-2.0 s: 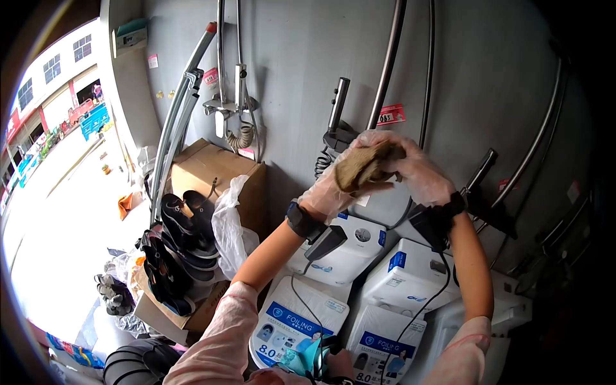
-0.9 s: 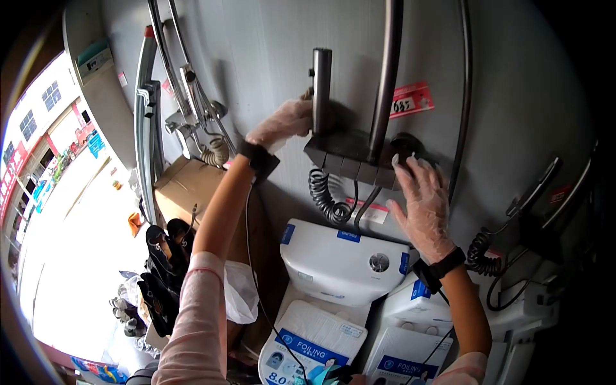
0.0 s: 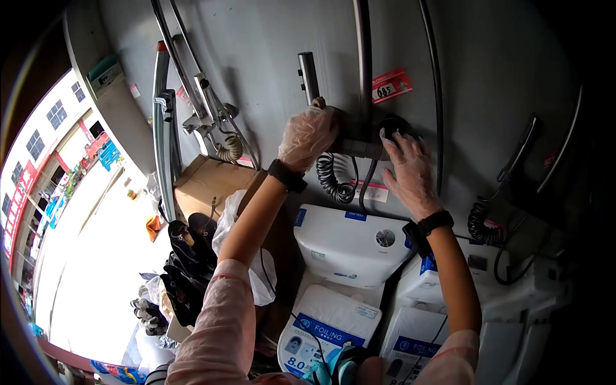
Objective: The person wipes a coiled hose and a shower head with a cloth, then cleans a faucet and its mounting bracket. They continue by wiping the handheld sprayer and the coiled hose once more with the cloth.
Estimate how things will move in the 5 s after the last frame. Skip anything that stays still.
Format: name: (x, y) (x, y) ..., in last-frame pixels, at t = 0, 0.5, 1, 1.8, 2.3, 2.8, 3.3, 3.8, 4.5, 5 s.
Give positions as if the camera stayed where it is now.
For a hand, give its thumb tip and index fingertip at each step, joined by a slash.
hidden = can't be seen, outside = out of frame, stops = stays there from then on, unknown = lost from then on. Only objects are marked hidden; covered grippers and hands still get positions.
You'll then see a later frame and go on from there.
brown cleaning cloth: (321, 104) (348, 108) (343, 180) (283, 276) (301, 318) (303, 332) (256, 316) (288, 334) (392, 330) (379, 338)
chrome handheld sprayer: (206, 94) (206, 94) (206, 94) (206, 94) (206, 94) (206, 94) (206, 94) (206, 94) (206, 94) (199, 79)
left hand: (333, 124)/(329, 116) (353, 122)/(353, 118) (333, 169)/(344, 162) (268, 264)/(281, 255) (289, 304)/(304, 301) (293, 319)/(302, 318) (244, 309)/(246, 303) (294, 344)/(275, 310) (203, 108)/(190, 106) (214, 92)/(207, 96)
right hand: (387, 167)/(386, 136) (387, 167)/(388, 138) (394, 166)/(387, 134) (404, 166)/(389, 135) (376, 284)/(378, 283) (431, 367)/(438, 356) (409, 375)/(416, 362) (297, 355)/(324, 318) (405, 334)/(391, 333) (399, 325)/(393, 321)

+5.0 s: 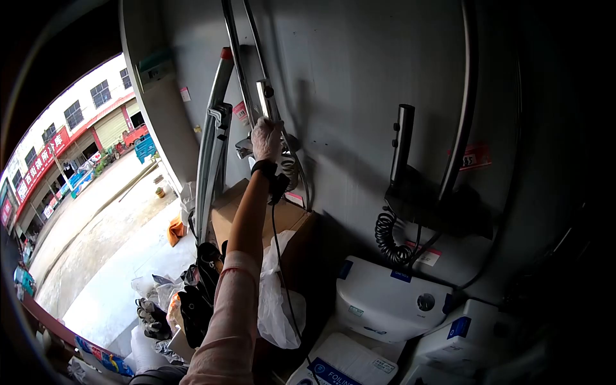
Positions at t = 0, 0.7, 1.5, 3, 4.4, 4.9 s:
chrome handheld sprayer: (267, 101) (207, 350) hidden hidden outside outside
beige coiled hose: (288, 173) (275, 254) (239, 347) (242, 344) (274, 335) (277, 338)
left hand: (281, 120)/(272, 122) (249, 342)/(239, 333) outside outside outside outside
right hand: outside/(419, 384) outside outside outside outside outside

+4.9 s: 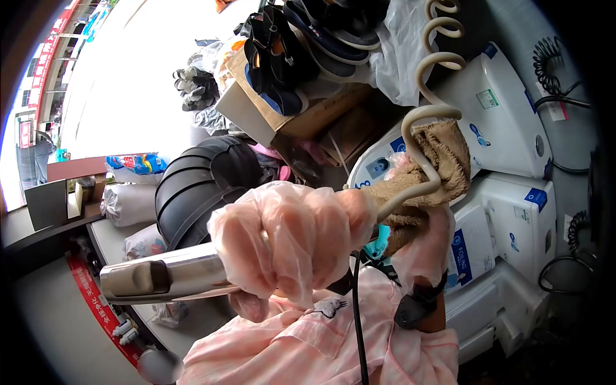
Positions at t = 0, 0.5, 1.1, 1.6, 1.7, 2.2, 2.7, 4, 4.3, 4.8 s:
brown cleaning cloth: (428, 178) (426, 193) (406, 166) (434, 176) (414, 180) (461, 172) hidden (409, 151) (442, 149) (388, 153)
chrome handheld sprayer: (193, 272) (230, 315) (171, 282) (179, 300) (181, 304) (205, 343) (316, 375) (235, 360) (228, 355) (268, 368)
beige coiled hose: (435, 77) (443, 68) (420, 26) (424, 64) (438, 77) (428, 186) (461, 72) (430, 83) (430, 78) (459, 91)
left hand: (266, 323)/(251, 286) (336, 337)/(325, 308) (278, 329)/(263, 285) (263, 352)/(234, 304) (271, 356)/(241, 308) (285, 361)/(263, 314) (396, 354)/(380, 344) (322, 349)/(312, 340) (307, 342)/(294, 335) (342, 357)/(330, 353)
right hand: (412, 196)/(413, 173) (405, 207)/(440, 195) (397, 175)/(384, 142) (452, 170)/(442, 149) (433, 174)/(409, 147) (464, 180)/(479, 155) (372, 207)/(353, 196) (429, 147)/(422, 126) (456, 147)/(451, 133) (398, 153)/(388, 149)

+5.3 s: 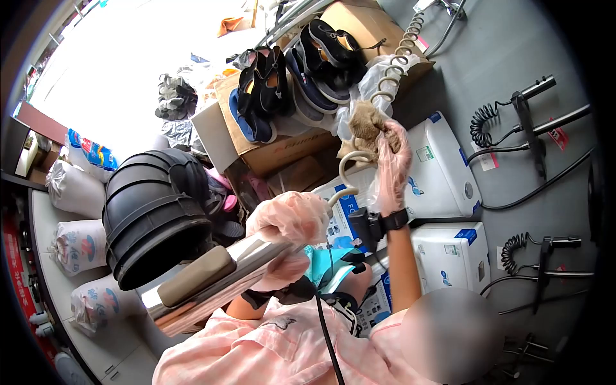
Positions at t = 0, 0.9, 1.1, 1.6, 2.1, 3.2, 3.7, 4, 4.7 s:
brown cleaning cloth: (366, 130) (359, 127) (372, 133) (380, 146) (340, 120) (370, 125) (344, 113) (392, 106) (417, 98)
chrome handheld sprayer: (221, 277) (203, 276) (210, 277) (224, 286) (227, 288) (227, 282) (224, 168) (291, 84) hidden
beige coiled hose: (385, 94) (392, 95) (400, 91) (380, 92) (389, 87) (422, 84) (397, 68) (414, 70) (426, 67)
left hand: (315, 280)/(306, 263) (293, 284)/(284, 260) (297, 283)/(290, 260) (295, 273)/(286, 248) (301, 272)/(295, 253) (313, 274)/(308, 245) (283, 182)/(282, 159) (316, 94)/(334, 87) (403, 100)/(400, 77)
right hand: (380, 130)/(383, 119) (425, 120)/(371, 97) (422, 116)/(384, 107) (377, 130)/(379, 122) (357, 122)/(344, 114) (378, 114)/(374, 112) (352, 105)/(356, 91) (402, 109)/(397, 90) (425, 99)/(425, 88)

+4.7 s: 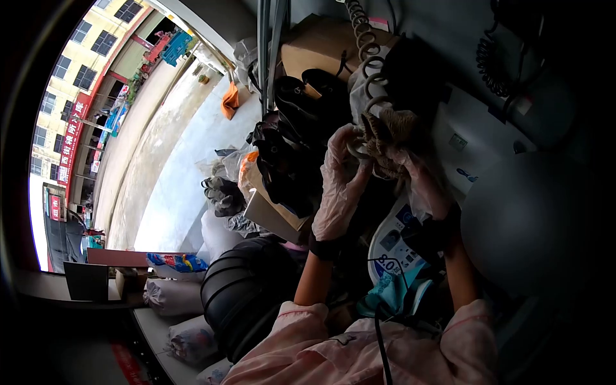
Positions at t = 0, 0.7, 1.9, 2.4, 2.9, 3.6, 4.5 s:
brown cleaning cloth: (387, 140) (408, 128) (353, 200) (386, 200) (402, 157) (366, 138) (381, 166)
beige coiled hose: (373, 91) (357, 115) (347, 149) (368, 130) (373, 123) (357, 126) (370, 107)
left hand: (372, 156)/(356, 127) (365, 225)/(361, 222) (343, 269)/(343, 277) (368, 190)/(362, 174) (385, 210)/(382, 198) (358, 212)/(358, 204) (380, 197)/(358, 159)
right hand: (393, 138)/(392, 114) (402, 125)/(398, 100) (374, 172)/(362, 152) (372, 194)/(369, 178) (396, 155)/(390, 136) (370, 138)/(360, 120) (371, 159)/(370, 141)

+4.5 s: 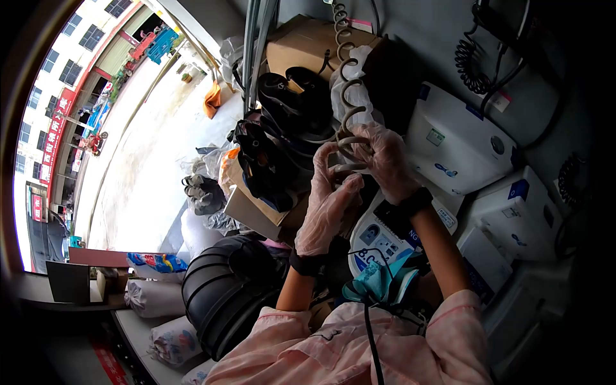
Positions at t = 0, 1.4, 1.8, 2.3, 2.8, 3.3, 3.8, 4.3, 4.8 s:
brown cleaning cloth: (360, 152) (329, 149) (333, 151) (356, 162) (350, 105) (350, 149) (353, 110) (347, 123) (355, 136)
beige coiled hose: (350, 96) (334, 94) (337, 93) (353, 87) (344, 72) (356, 88) (336, 87) (343, 78) (345, 71)
left hand: (360, 177)/(338, 143) (339, 171)/(344, 160) (353, 178)/(348, 169) (362, 181)/(357, 144) (368, 174)/(364, 156) (366, 192)/(365, 173) (361, 183)/(355, 170) (365, 185)/(365, 170) (366, 171)/(360, 144)
right hand: (351, 145)/(350, 129) (347, 153)/(336, 123) (332, 148)/(334, 131) (352, 162)/(355, 160) (359, 123)/(349, 86) (359, 138)/(346, 135) (371, 96)/(365, 81) (365, 110)/(357, 93) (358, 120)/(359, 119)

